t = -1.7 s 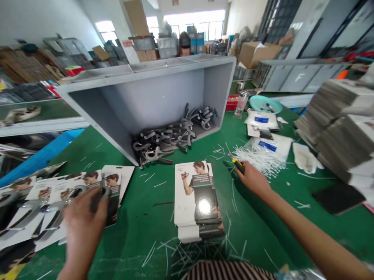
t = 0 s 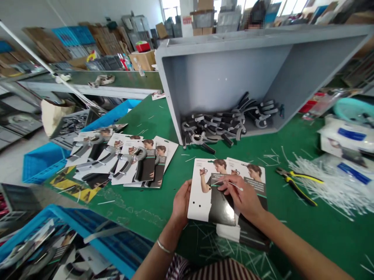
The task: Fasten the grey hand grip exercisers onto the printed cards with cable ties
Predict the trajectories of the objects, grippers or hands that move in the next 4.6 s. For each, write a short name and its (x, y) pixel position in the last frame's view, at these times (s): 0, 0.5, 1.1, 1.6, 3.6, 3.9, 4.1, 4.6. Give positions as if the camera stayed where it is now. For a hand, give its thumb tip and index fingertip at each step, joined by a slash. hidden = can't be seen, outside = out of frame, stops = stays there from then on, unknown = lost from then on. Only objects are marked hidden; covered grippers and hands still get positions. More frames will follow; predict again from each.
printed packaging card: (210, 192) (214, 191) (218, 189) (220, 197) (232, 186) (251, 205) (263, 231) (279, 263)
white cable tie: (229, 184) (225, 187) (232, 197) (228, 193) (220, 179) (222, 183) (225, 191) hidden
right hand: (227, 183)/(222, 181) (224, 186)/(217, 184) (227, 190)/(218, 184) (223, 191)/(216, 189) (227, 187)/(218, 182) (225, 185)/(220, 184) (227, 191)/(222, 191) (236, 201)/(229, 198)

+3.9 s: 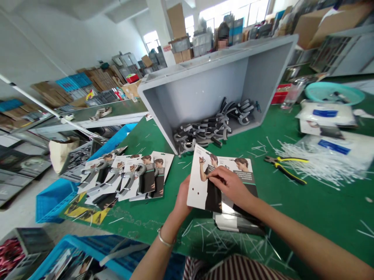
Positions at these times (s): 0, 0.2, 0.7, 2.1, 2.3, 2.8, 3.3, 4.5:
printed packaging card: (205, 180) (209, 186) (211, 188) (211, 184) (210, 185) (214, 188) stops
white cable tie: (209, 178) (212, 184) hidden hidden hidden (220, 181) (221, 185) (219, 181)
left hand: (201, 185)/(203, 182) (204, 189)/(207, 188) (207, 193)/(209, 194) (208, 191)/(213, 184) (209, 190)/(212, 183) (213, 190)/(216, 187) (211, 189)/(213, 187) (211, 185)/(203, 176)
right hand: (212, 179)/(208, 179) (213, 183)/(210, 184) (223, 191)/(216, 190) (211, 190)/(206, 175) (214, 189)/(208, 176) (223, 180)/(217, 180) (221, 180)/(217, 177) (220, 183)/(224, 186)

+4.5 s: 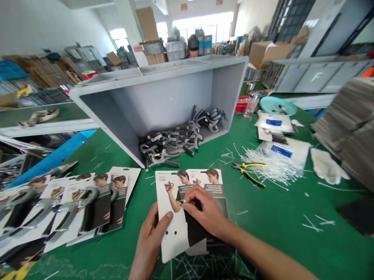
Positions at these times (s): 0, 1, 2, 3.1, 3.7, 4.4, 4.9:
printed packaging card: (178, 212) (194, 196) (179, 223) (186, 224) (189, 224) (186, 224) (183, 206)
white cable tie: (183, 204) (198, 191) hidden hidden hidden hidden (194, 181)
white cable tie: hidden (235, 135) (181, 196) (171, 203) (170, 208) (167, 215) (171, 208)
left hand: (173, 211)/(167, 197) (183, 210)/(179, 198) (169, 208)/(173, 203) (170, 226)/(174, 225) (176, 216)/(177, 207) (170, 214)/(169, 205) (172, 199)/(172, 195)
right hand: (184, 206)/(187, 209) (232, 137)/(232, 137) (184, 195)/(183, 192) (178, 201)/(176, 204) (180, 203)/(175, 208) (174, 212)/(177, 211) (201, 182)/(196, 179)

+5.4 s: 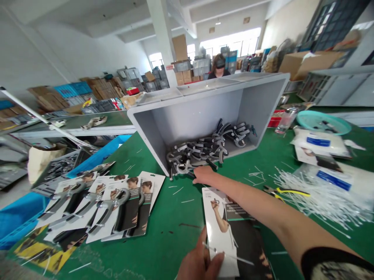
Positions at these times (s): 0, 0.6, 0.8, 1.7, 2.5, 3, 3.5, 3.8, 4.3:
grey hand grip exerciser: (188, 169) (219, 196) (224, 211) (226, 223) (226, 225) (226, 225) (226, 228) (225, 225) (227, 221)
left hand: (217, 253)/(205, 227) (205, 205)/(201, 182) (214, 214)/(217, 201) (230, 218)/(232, 220) (229, 219)/(232, 219) (229, 220)/(232, 220) (230, 222)/(234, 223) (230, 221)/(232, 226) (241, 254)/(241, 260)
right hand: (192, 177)/(193, 172) (242, 212)/(225, 204) (247, 224)/(231, 209) (234, 224)/(234, 227) (233, 230)/(232, 235) (232, 230)/(230, 234) (232, 224)/(231, 229) (233, 222)/(228, 214) (233, 222)/(225, 207)

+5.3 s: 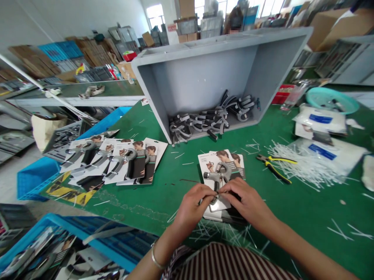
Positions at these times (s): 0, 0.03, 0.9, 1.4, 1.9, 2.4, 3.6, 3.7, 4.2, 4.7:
yellow and black cutting pliers: (272, 163) (272, 163) (272, 163) (272, 163) (272, 163) (272, 163) (273, 163) (271, 162) (285, 146) (253, 184)
printed packaging card: (219, 178) (219, 178) (219, 178) (219, 178) (219, 178) (219, 178) (228, 174) (226, 173) (223, 171) (221, 163)
grey hand grip exerciser: (220, 178) (220, 178) (220, 178) (220, 178) (220, 178) (220, 178) (225, 174) (224, 172) (222, 170) (223, 164)
white cable tie: (217, 194) (217, 194) (221, 195) (221, 195) (220, 196) (222, 205) (224, 192) (223, 191) (222, 192) (221, 189)
left hand: (212, 198)/(217, 196) (213, 197)/(218, 196) (219, 197)/(220, 197) (219, 197)/(220, 197) (217, 199)/(220, 202) (228, 205)/(222, 186) (217, 180)/(211, 171) (218, 179)/(214, 170) (217, 175)/(209, 165) (216, 174)/(210, 156)
right hand: (223, 193)/(221, 195) (222, 192)/(221, 193) (226, 196)/(227, 199) (227, 195)/(229, 199) (223, 197)/(225, 198) (228, 195)/(226, 198) (272, 171)/(274, 156) (272, 170)/(272, 159) (282, 149)/(273, 150) (259, 191)/(245, 192)

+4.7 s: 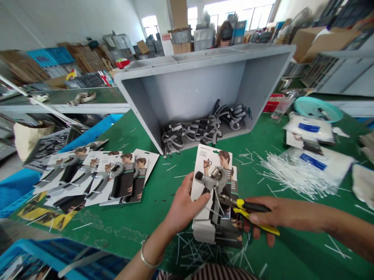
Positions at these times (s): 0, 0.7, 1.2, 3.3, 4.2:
yellow and black cutting pliers: (245, 209) (245, 205) (237, 191) (273, 206) (256, 208)
printed packaging card: (212, 184) (212, 181) (213, 179) (61, 178) (56, 184)
grey hand grip exerciser: (214, 183) (216, 184) (214, 177) (62, 176) (56, 181)
left hand: (207, 194)/(201, 174) (209, 193)/(203, 170) (208, 183)/(201, 170) (63, 175)/(63, 174) (213, 196)/(204, 181)
right hand: (252, 218)/(238, 216) (245, 208)/(243, 213) (235, 194)/(234, 195) (261, 211)/(266, 199) (265, 169)/(266, 171)

